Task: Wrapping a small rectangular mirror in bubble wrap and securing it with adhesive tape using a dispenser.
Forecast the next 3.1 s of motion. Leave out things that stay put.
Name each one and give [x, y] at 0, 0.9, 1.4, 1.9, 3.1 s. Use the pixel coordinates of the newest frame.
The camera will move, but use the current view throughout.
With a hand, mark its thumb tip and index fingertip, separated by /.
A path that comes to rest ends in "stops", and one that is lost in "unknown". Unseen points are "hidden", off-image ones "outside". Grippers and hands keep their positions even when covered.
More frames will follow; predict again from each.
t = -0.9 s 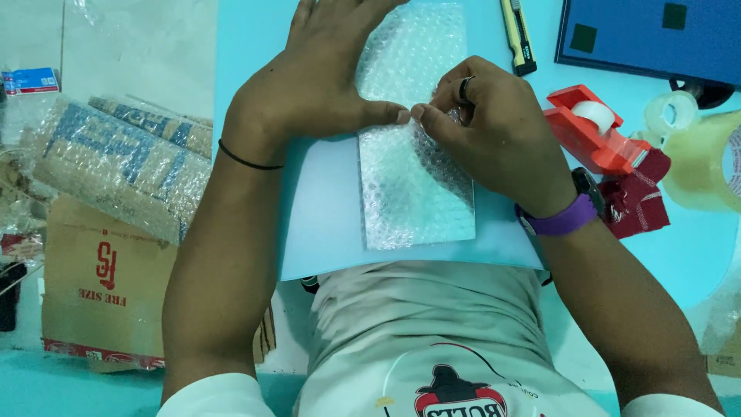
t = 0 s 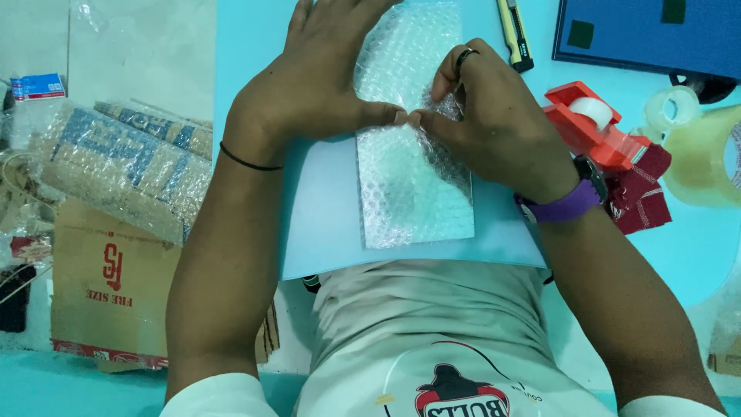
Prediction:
red tape dispenser: [591, 126] [591, 126] [591, 126] [591, 126] [555, 106]
left hand: [391, 126]/outside [390, 128]/outside [403, 128]/outside [407, 117]/outside unknown
right hand: [417, 120]/[442, 101] [420, 124]/[434, 92] [516, 78]/[527, 47] unknown

